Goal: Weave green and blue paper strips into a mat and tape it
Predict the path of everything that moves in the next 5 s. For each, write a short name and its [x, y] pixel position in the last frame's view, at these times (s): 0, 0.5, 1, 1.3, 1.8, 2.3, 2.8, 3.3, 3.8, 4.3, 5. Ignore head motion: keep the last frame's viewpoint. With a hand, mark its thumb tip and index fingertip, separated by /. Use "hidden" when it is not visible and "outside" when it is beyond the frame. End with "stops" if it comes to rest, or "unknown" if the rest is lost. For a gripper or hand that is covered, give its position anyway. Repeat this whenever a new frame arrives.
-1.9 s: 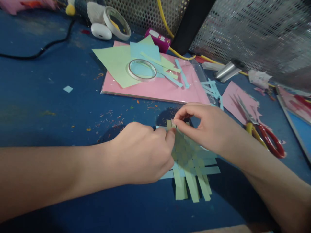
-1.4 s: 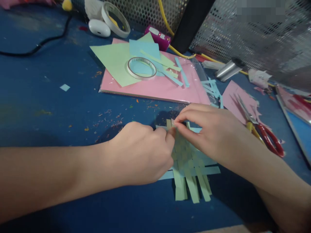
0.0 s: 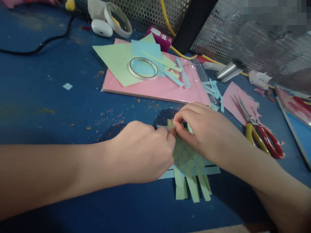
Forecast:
woven green and blue paper mat: [186, 157] [185, 157] [186, 157] [185, 157] [185, 157] [187, 158] [189, 159] [191, 161] [190, 164] [190, 163] [187, 163]
left hand: [161, 147]/[157, 148] [162, 148]/[156, 146] [161, 149]/[157, 146] [160, 148]/[157, 147] [160, 148]/[162, 140] [163, 146]/[170, 134] [166, 131]/[166, 121] [173, 129]/[171, 117] [174, 129]/[169, 131] [174, 126]/[169, 131] [170, 127]/[170, 131]
right hand: [176, 122]/[177, 128] [180, 121]/[179, 128] [178, 125]/[177, 129] [175, 122]/[178, 127] [177, 120]/[179, 126] [183, 118]/[170, 115] [180, 122]/[172, 122] [184, 121]/[178, 123] [186, 126]/[178, 127] [190, 123]/[182, 128] [181, 125]/[177, 130]

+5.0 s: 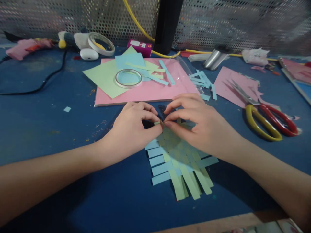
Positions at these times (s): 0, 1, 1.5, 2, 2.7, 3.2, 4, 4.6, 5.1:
left hand: [160, 125]/[161, 129] [159, 125]/[159, 131] [160, 126]/[159, 130] [160, 127]/[160, 131] [164, 127]/[166, 127] [159, 123]/[157, 118] [158, 134]/[160, 131] [159, 129]/[161, 126] [160, 129]/[166, 133]
right hand: [168, 121]/[166, 127] [170, 119]/[170, 123] [168, 126]/[167, 123] [170, 118]/[169, 129] [174, 125]/[165, 104] [176, 122]/[165, 107] [174, 124]/[164, 109] stops

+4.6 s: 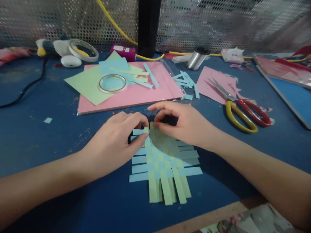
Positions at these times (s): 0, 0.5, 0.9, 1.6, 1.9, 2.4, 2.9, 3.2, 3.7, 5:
left hand: [144, 131]/[146, 129] [144, 132]/[150, 135] [142, 132]/[152, 136] [142, 132]/[148, 133] [142, 134]/[147, 132] [147, 136]/[146, 130] [148, 137]/[146, 132] [148, 137]/[147, 132] [149, 141]/[149, 137] [143, 143]/[140, 144]

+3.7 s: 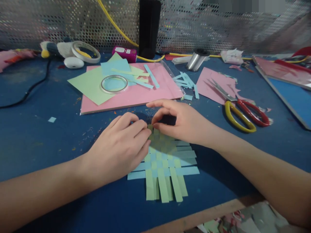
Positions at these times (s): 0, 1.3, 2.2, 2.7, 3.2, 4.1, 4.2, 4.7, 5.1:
left hand: [149, 139]/[150, 136] [144, 142]/[141, 143] [146, 138]/[139, 142] [146, 138]/[139, 143] [145, 139]/[138, 144] [144, 140]/[141, 139] [144, 140]/[141, 139] [143, 138]/[143, 130] [138, 132]/[145, 121]
right hand: [157, 126]/[146, 108] [157, 129]/[145, 113] [158, 129]/[149, 118] [159, 129]/[158, 130] [160, 129]/[158, 131] [162, 138]/[159, 142] [162, 137]/[159, 142] [170, 113]/[160, 107] [167, 124]/[151, 112]

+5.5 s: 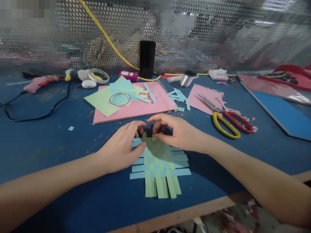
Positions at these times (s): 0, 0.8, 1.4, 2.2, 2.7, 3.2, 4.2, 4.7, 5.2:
woven green and blue paper mat: [158, 161] [158, 155] [153, 154] [152, 156] [154, 155] [151, 133] [162, 157] [159, 161] [159, 163]
left hand: [143, 143]/[146, 129] [146, 135]/[145, 122] [151, 136]/[143, 137] [150, 135]/[146, 125] [151, 139]/[148, 123] [149, 129]/[145, 120] [148, 119]/[150, 126] [153, 141]/[150, 144] [149, 134]/[146, 139]
right hand: [156, 136]/[147, 124] [158, 138]/[150, 118] [156, 135]/[150, 120] [155, 139]/[148, 117] [155, 134]/[148, 112] [161, 131]/[154, 108] [167, 143]/[151, 122] [155, 127]/[150, 114] [154, 130]/[148, 119]

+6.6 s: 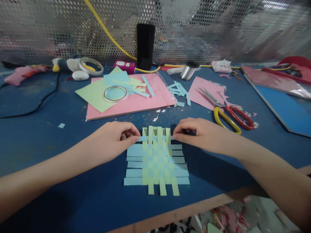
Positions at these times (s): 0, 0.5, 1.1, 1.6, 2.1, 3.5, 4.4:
woven green and blue paper mat: [157, 161] [157, 163] [159, 167] [159, 167] [157, 157] [157, 153] [157, 153]
left hand: [142, 136]/[137, 139] [141, 144]/[138, 137] [157, 178]/[154, 151] [154, 175]/[152, 144] [141, 139]/[141, 127] [143, 138]/[145, 135] [148, 147]/[145, 134]
right hand: [172, 136]/[175, 141] [172, 140]/[178, 146] [172, 143]/[179, 151] [169, 144]/[175, 148] [166, 136]/[173, 138] [157, 144]/[162, 135] [164, 143]/[169, 131]

